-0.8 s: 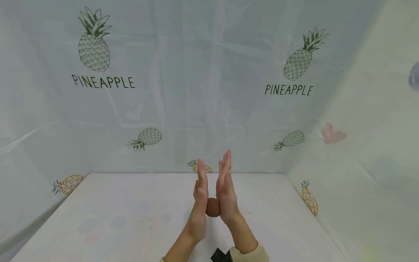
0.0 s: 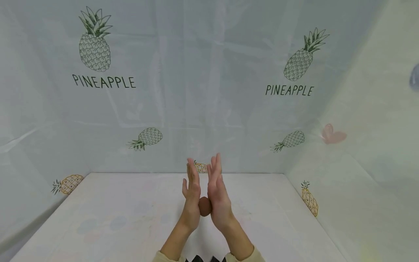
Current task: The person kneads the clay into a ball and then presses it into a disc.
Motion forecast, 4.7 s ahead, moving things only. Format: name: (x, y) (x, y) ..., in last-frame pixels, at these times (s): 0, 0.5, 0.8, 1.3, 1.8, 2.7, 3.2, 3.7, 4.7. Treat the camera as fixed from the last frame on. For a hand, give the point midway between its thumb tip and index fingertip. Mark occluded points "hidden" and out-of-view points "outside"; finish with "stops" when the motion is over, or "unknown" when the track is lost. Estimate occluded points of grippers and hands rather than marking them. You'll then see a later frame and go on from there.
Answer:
brown clay ball: (205, 207) (210, 207) (195, 207) (200, 207) (214, 207) (202, 206) (220, 206) (198, 207) (209, 208)
left hand: (192, 172) (197, 175) (178, 167) (186, 170) (204, 178) (189, 171) (211, 181) (183, 169) (198, 176)
right hand: (220, 165) (221, 163) (204, 171) (213, 168) (229, 161) (218, 165) (234, 159) (206, 169) (218, 164)

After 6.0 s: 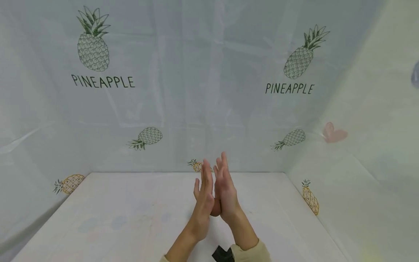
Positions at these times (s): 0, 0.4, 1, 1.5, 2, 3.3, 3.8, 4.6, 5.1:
brown clay ball: (215, 207) (198, 208) (209, 206) (209, 205) (200, 200) hidden hidden hidden hidden
left hand: (208, 179) (188, 170) (201, 174) (201, 172) (194, 168) (167, 199) (166, 211) (168, 208) (171, 206)
right hand: (225, 160) (206, 168) (223, 162) (225, 163) (221, 165) (224, 197) (223, 203) (218, 209) (220, 207)

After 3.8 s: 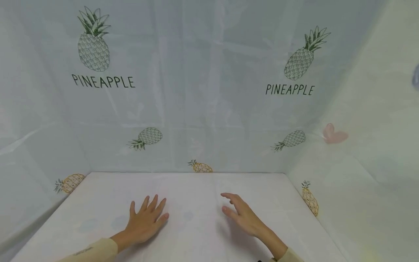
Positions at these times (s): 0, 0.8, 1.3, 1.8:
right hand: (223, 203) (217, 210) (219, 208) (222, 205)

